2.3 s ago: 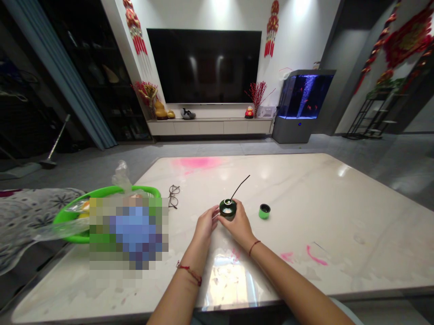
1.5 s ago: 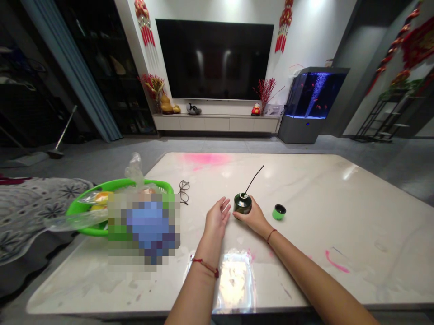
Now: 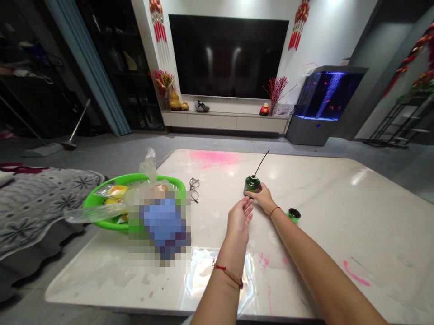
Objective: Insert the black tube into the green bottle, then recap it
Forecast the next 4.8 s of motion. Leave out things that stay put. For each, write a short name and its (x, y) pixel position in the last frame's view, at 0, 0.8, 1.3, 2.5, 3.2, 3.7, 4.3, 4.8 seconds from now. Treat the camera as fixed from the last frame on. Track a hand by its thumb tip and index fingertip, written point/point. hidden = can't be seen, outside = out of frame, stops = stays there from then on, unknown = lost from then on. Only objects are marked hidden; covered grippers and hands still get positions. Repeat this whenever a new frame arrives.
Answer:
green glass bottle: (252, 186) (252, 184) (251, 180) (250, 176) stops
thin black tube: (260, 163) (259, 160) (258, 156) (255, 155) (255, 154) (254, 154) (249, 155) (248, 153)
right hand: (246, 192)/(252, 185) (248, 188)/(254, 182) (246, 187)/(253, 180) (243, 182)/(252, 176) stops

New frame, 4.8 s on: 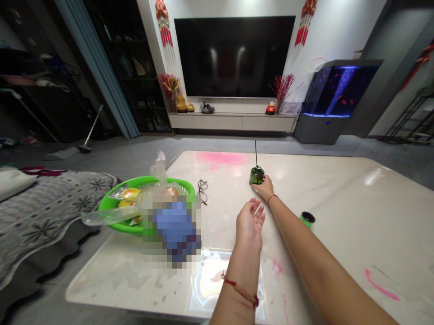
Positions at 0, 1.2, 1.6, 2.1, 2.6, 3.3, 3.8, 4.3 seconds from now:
left hand: (255, 204)/(254, 201) (253, 203)/(252, 200) (246, 204)/(247, 201) stops

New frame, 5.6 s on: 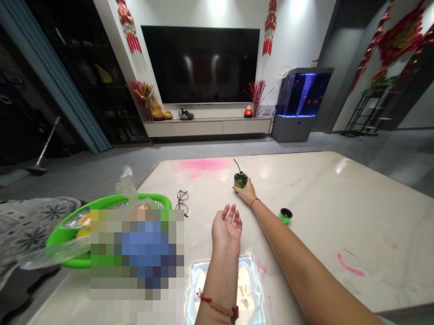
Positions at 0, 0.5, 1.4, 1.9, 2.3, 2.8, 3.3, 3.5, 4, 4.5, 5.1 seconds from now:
thin black tube: (238, 166) (238, 166) (237, 166) (237, 165) (237, 166) (240, 167) (241, 167) (237, 166) (244, 166) (245, 167) (249, 165)

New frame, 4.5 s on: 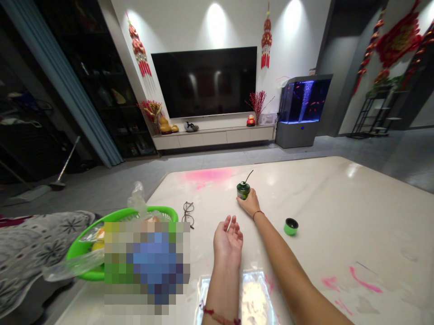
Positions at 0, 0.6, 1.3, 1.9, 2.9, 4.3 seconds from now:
thin black tube: (248, 176) (252, 174) (252, 172) (252, 169) stops
left hand: (231, 223)/(229, 218) (232, 223)/(229, 218) (232, 223)/(229, 218) (232, 224)/(229, 218) (233, 224)/(230, 219) (240, 228)/(239, 209)
right hand: (239, 197)/(245, 191) (240, 198)/(246, 190) (243, 197)/(250, 186) (245, 198)/(250, 185) (244, 197)/(248, 189) (279, 212)/(269, 193)

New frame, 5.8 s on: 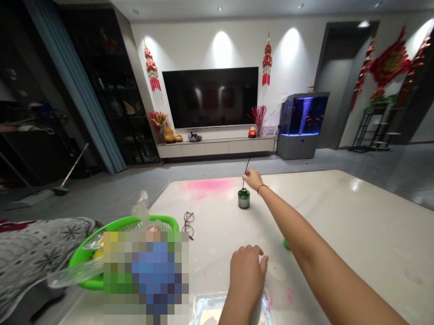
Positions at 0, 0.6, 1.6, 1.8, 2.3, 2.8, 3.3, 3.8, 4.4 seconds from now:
thin black tube: (245, 172) (268, 231) (274, 232) stops
small white stick: hidden hidden hidden hidden (244, 187) (243, 190) (248, 181) (272, 224) (272, 224)
left hand: (266, 258)/(265, 257) (264, 257)/(262, 256) (266, 264)/(262, 255) (266, 265)/(262, 255) (265, 262)/(259, 248) (266, 263)/(261, 249) (266, 262)/(262, 250) (263, 262)/(259, 252) (261, 262)/(257, 252)
right hand: (245, 177)/(244, 176) (264, 218)/(265, 216) (242, 190)/(243, 189) (240, 190)/(241, 186) (246, 185)/(244, 184) (241, 189)/(241, 186) (253, 173)/(252, 173) (270, 209)/(268, 203) (240, 202)/(244, 187)

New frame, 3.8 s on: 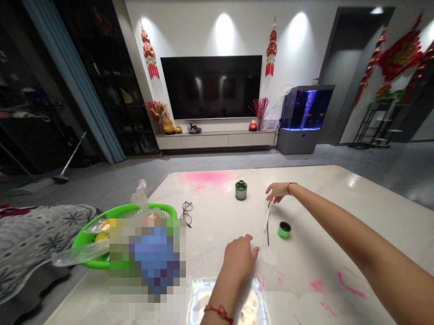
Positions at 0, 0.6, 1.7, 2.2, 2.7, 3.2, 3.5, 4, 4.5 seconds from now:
green glass bottle: (241, 190) (240, 191) (248, 225) (250, 228) stops
green bottle cap: (284, 230) (284, 230) (284, 230) (284, 230) (265, 205) (251, 209) (255, 211) stops
left hand: (257, 249)/(253, 240) (254, 248)/(251, 240) (241, 242)/(236, 234) (248, 242)/(240, 223) (255, 231)/(243, 216) stops
right hand: (266, 201)/(264, 195) (237, 193)/(241, 179) (247, 230)/(245, 214) (278, 226)/(272, 210) (263, 211)/(265, 200) (255, 212)/(249, 202) (254, 221)/(252, 207) (271, 204)/(263, 220) (275, 202)/(273, 223)

